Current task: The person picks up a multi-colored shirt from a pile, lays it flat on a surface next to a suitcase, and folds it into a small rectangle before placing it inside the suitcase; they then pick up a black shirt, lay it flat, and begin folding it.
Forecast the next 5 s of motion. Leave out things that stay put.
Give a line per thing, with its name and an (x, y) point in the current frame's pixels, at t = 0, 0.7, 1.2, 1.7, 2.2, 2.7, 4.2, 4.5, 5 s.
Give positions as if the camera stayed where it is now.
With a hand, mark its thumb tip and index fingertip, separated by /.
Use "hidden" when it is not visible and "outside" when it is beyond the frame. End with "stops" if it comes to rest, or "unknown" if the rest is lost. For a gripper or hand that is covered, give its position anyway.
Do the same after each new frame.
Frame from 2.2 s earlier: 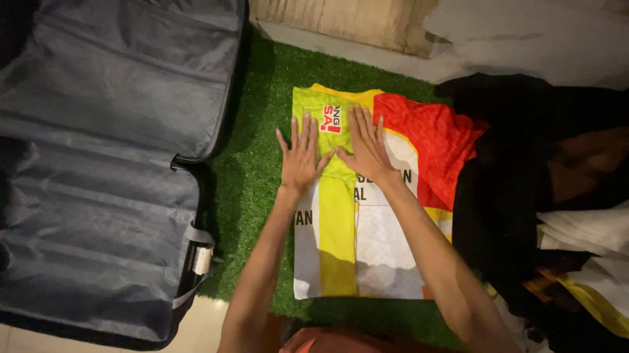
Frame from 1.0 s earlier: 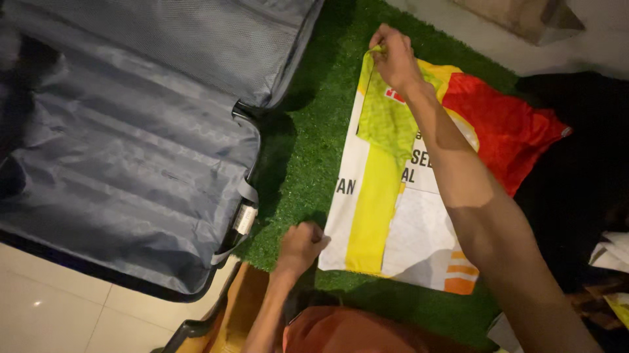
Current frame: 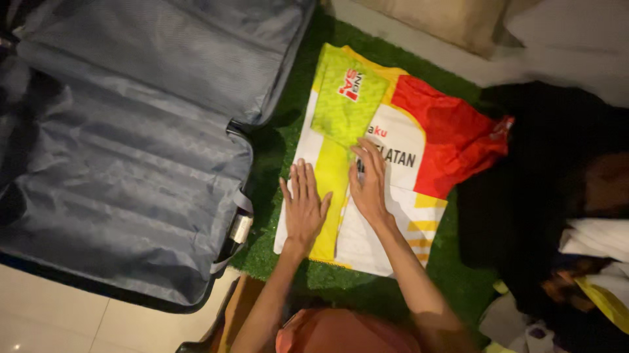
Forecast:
multi-colored jersey shirt: (378, 165) (378, 178) (375, 176) (391, 181) (362, 179) (345, 183) (346, 175) (349, 164) (349, 161)
left hand: (330, 193)/(307, 168) (416, 260)/(423, 250) (435, 290)/(425, 272) (425, 286)/(424, 274) (363, 278)/(359, 254) (315, 213)/(307, 200) (325, 133)/(314, 105) (385, 133)/(393, 108) (410, 122)/(414, 90)
right hand: (356, 165)/(355, 149) (502, 174)/(510, 160) (485, 160)/(494, 159) (527, 168)/(530, 159) (369, 126)/(383, 101) (348, 227)/(351, 217) (343, 226)/(345, 218) (371, 195)/(375, 182) (364, 197)/(371, 175)

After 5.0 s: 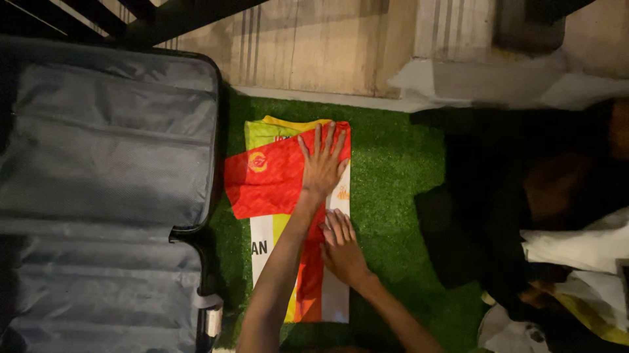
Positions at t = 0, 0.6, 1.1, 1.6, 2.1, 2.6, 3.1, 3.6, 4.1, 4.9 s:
multi-colored jersey shirt: (298, 216) (295, 218) (295, 225) (297, 236) (293, 249) (296, 236) (296, 231) (295, 236) (302, 224) (291, 242)
left hand: (348, 159)/(342, 131) (256, 176)/(233, 171) (243, 185)/(221, 186) (239, 196)/(234, 189) (271, 200)/(259, 191) (308, 241)/(296, 226) (299, 255)/(300, 244) (296, 250)/(289, 240) (273, 220)/(266, 218) (291, 297)/(286, 280)
right hand: (322, 245)/(323, 223) (317, 263)/(312, 250) (301, 285)/(300, 266) (298, 293)/(297, 272) (305, 275)/(303, 262) (330, 196)/(333, 190) (320, 189)/(325, 186) (325, 180)/(334, 177) (307, 142)/(311, 142) (299, 259)/(296, 246)

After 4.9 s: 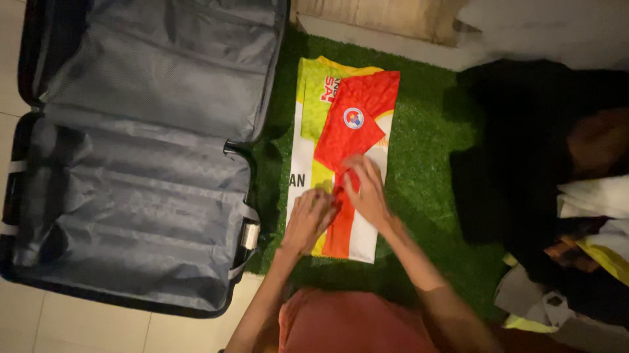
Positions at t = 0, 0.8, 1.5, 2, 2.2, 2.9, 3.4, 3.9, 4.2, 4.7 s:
multi-colored jersey shirt: (341, 160) (349, 167) (348, 188) (343, 151) (343, 149) (343, 137) (344, 130) stops
left hand: (332, 216)/(329, 200) (324, 255)/(334, 243) (342, 266)/(347, 256) (332, 160)/(336, 156) (334, 153)/(338, 150) (328, 99)/(335, 94) (310, 111)/(298, 93) (302, 96)/(300, 97) (301, 107)/(295, 105) (302, 162)/(291, 161)
right hand: (346, 178)/(346, 164) (346, 266)/(347, 245) (368, 266)/(363, 255) (375, 164)/(376, 153) (381, 157)/(380, 146) (384, 102)/(392, 86) (387, 109)/(393, 104) (388, 108)/(392, 110) (390, 112)/(396, 112) (380, 169)/(385, 171)

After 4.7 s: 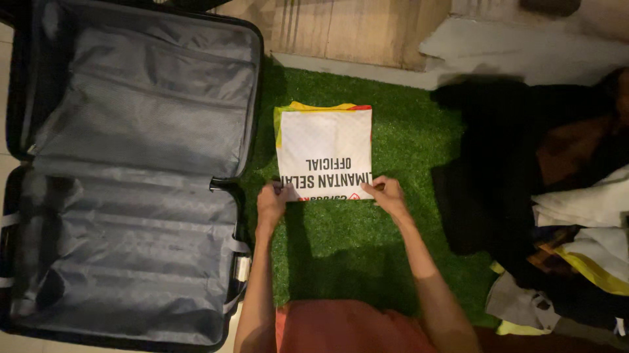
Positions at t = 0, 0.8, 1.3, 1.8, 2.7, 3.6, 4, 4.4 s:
multi-colored jersey shirt: (324, 153) (323, 158) (326, 149) (351, 134) (332, 192) (326, 217) (320, 210) (322, 208)
left hand: (288, 185)/(278, 185) (288, 139)/(281, 139) (298, 120)/(293, 114) (300, 175)/(306, 157) (272, 197)/(265, 187) (289, 212)/(273, 195) (323, 259)/(318, 255) (324, 254)/(321, 252)
right hand: (364, 186)/(369, 188) (360, 135)/(374, 124) (360, 119)/(362, 110) (402, 163)/(401, 153) (350, 216)/(351, 210) (342, 275)/(344, 275) (380, 192)/(385, 184) (378, 205)/(381, 200)

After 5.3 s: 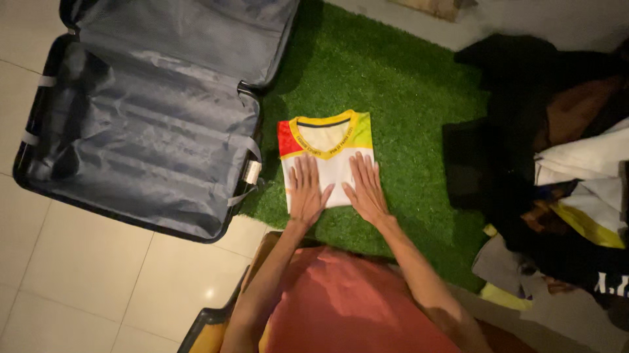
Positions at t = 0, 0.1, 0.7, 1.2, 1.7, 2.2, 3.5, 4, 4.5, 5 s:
multi-colored jersey shirt: (327, 161) (326, 160) (322, 158) (318, 159) (321, 158) (331, 164) (322, 205) (161, 155) (110, 120) (120, 125)
left hand: (333, 184)/(311, 157) (331, 184)/(308, 157) (313, 184)/(294, 164) (306, 157)/(283, 134) (302, 151)/(277, 128) (296, 167)/(278, 164) (272, 209)/(261, 184) (106, 156)/(98, 129) (68, 110)/(59, 90) (77, 124)/(72, 117)
right hand: (345, 183)/(354, 157) (344, 185)/(353, 158) (280, 153)/(276, 129) (341, 133)/(345, 111) (350, 133)/(360, 111) (365, 160)/(373, 158) (362, 208)/(361, 178) (198, 163)/(208, 138) (132, 139)/(149, 124) (145, 142)/(156, 140)

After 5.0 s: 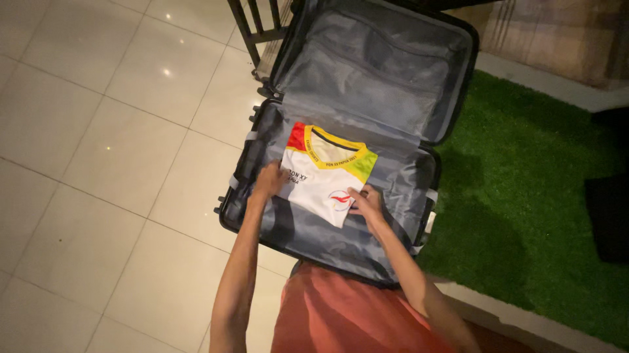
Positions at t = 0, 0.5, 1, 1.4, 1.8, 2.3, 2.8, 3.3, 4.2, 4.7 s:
multi-colored jersey shirt: (324, 174) (315, 171) (311, 165) (306, 164) (308, 164) (305, 167) (312, 171) (314, 171) (309, 163) (311, 166)
left hand: (287, 171)/(279, 164) (284, 163)/(273, 155) (281, 139)/(275, 132) (273, 166)/(262, 143) (267, 169)/(262, 145) (273, 168)/(271, 145) (288, 138)/(285, 124) (294, 135)/(292, 126) (302, 171)/(294, 144) (303, 149)/(289, 128)
right hand: (350, 190)/(353, 188) (351, 174)/(355, 181) (346, 163)/(351, 164) (330, 189)/(348, 184) (330, 194)/(346, 184) (350, 176)/(360, 171) (344, 158)/(344, 155) (345, 157)/(348, 149) (309, 183)/(320, 155) (324, 168)/(339, 148)

